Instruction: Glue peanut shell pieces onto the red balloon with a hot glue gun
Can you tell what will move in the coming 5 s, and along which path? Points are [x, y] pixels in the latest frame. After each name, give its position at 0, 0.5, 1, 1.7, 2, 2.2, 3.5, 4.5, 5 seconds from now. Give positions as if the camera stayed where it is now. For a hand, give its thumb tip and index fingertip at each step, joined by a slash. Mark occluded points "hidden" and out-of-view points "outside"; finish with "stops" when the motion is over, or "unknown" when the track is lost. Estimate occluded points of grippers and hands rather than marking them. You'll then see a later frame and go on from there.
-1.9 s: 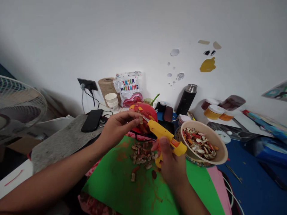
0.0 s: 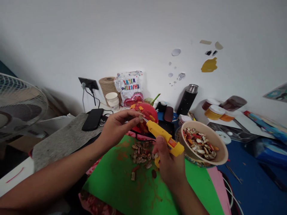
yellow hot glue gun: [162, 136] [162, 136] [161, 136] [160, 136] [159, 136] [159, 136] [159, 135] [175, 131] [178, 129]
peanut shell piece: [141, 118] [140, 117] [139, 117] [139, 116] [139, 117] [139, 117] [138, 115] [101, 79] hidden
left hand: [144, 119]/[141, 118] [142, 119]/[140, 116] [142, 117]/[139, 115] [141, 117]/[138, 115] [142, 118]/[139, 115] [141, 118]/[138, 115] [139, 117]/[137, 114] [105, 75]/[99, 78] [145, 105]/[147, 105]
right hand: [157, 133]/[157, 153] [156, 133]/[156, 152] [156, 133]/[156, 153] [153, 135]/[156, 154] [152, 136]/[155, 156] [152, 136]/[156, 156] [152, 135]/[156, 154] [171, 124]/[164, 145] [176, 123]/[165, 144]

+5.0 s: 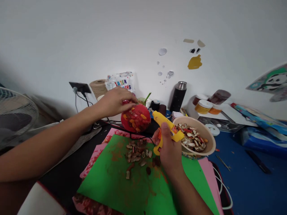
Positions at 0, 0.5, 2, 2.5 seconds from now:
right hand: [162, 119]/[155, 140] [162, 119]/[153, 139] [155, 122]/[149, 137] [166, 118]/[152, 132]

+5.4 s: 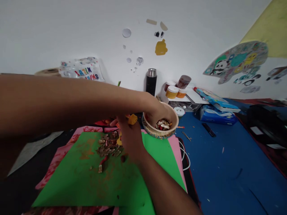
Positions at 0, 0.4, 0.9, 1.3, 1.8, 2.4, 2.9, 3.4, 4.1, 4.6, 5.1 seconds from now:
yellow hot glue gun: [129, 119] [130, 123] [128, 118] [121, 116] [130, 119] [127, 113] [124, 113] [123, 113] [122, 113] [120, 116] [123, 115]
handful of peanut shells: hidden hidden [163, 116] [167, 108] [94, 95] [102, 151] [101, 158] stops
left hand: [153, 126]/[170, 126] [156, 127]/[168, 128] [157, 119]/[170, 117] [163, 115]/[173, 110] [118, 113]/[132, 104] [105, 144]/[117, 142] [104, 148]/[113, 150] [113, 150]/[116, 153] [102, 130]/[105, 131] [109, 143]/[106, 142] [108, 164]/[118, 156]
right hand: [116, 110]/[112, 128] [117, 116]/[114, 125] [114, 113]/[110, 127] [113, 112]/[109, 129] [119, 108]/[118, 126] [121, 107]/[119, 123] [117, 107]/[116, 125] [117, 107]/[116, 124] [111, 112]/[113, 124] [107, 118]/[111, 126] [108, 114]/[114, 124]

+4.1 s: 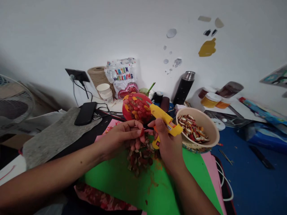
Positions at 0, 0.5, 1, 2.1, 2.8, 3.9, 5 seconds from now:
yellow hot glue gun: [164, 118] [161, 120] [165, 119] [161, 119] [161, 120] [155, 123] [169, 116]
left hand: [145, 131]/[141, 131] [149, 145]/[141, 142] [139, 164]/[149, 159] [146, 153]/[145, 154] [143, 132]/[141, 133] [144, 137]/[140, 134] [146, 158]/[158, 131]
right hand: [156, 115]/[151, 126] [149, 120]/[149, 128] [151, 116]/[151, 127] [150, 118]/[149, 127] [147, 119]/[148, 129] [141, 124]/[146, 134] [174, 114]/[152, 122]

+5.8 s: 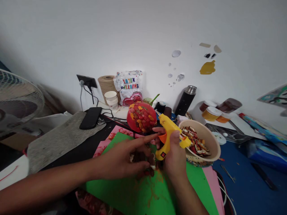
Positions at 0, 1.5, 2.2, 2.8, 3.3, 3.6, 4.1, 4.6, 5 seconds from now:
yellow hot glue gun: [171, 128] [168, 130] [158, 135] stops
left hand: [151, 166]/[160, 135] [138, 126]/[138, 121] [136, 124]/[136, 118] [138, 126]/[136, 119] [138, 126]/[136, 119] [138, 126]/[136, 119] [138, 126]/[136, 119] [137, 124]/[135, 117] [136, 124]/[134, 116]
right hand: [176, 127]/[153, 132] [171, 130]/[152, 141] [155, 134]/[146, 150] [154, 134]/[147, 151] [154, 134]/[147, 151] [153, 134]/[147, 152] [154, 133]/[149, 154] stops

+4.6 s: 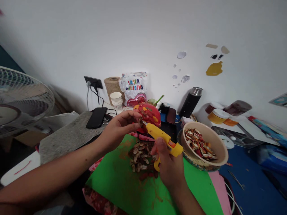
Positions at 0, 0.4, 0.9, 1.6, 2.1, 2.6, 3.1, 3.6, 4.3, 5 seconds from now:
yellow hot glue gun: [161, 137] [162, 137] [162, 137] [159, 137] [159, 137] [175, 133] [174, 132] [172, 133] [170, 133] [168, 133]
peanut shell piece: [141, 122] [140, 121] [140, 120] [139, 119] [128, 106] [132, 94] hidden hidden hidden hidden
left hand: [142, 125]/[140, 118] [141, 124]/[139, 117] [140, 124]/[138, 116] [140, 122]/[138, 115] [129, 109]/[126, 102] [135, 98]/[134, 91] [142, 104]/[146, 105] [144, 105]/[146, 107] [141, 105]/[144, 109] [142, 101]/[146, 104]
right hand: [159, 135]/[154, 155] [159, 134]/[155, 156] [159, 134]/[155, 155] [155, 134]/[153, 155] [154, 136]/[150, 153] [170, 131]/[161, 145] [168, 131]/[157, 143] [167, 132]/[156, 142] [165, 132]/[155, 142] [163, 132]/[153, 140]

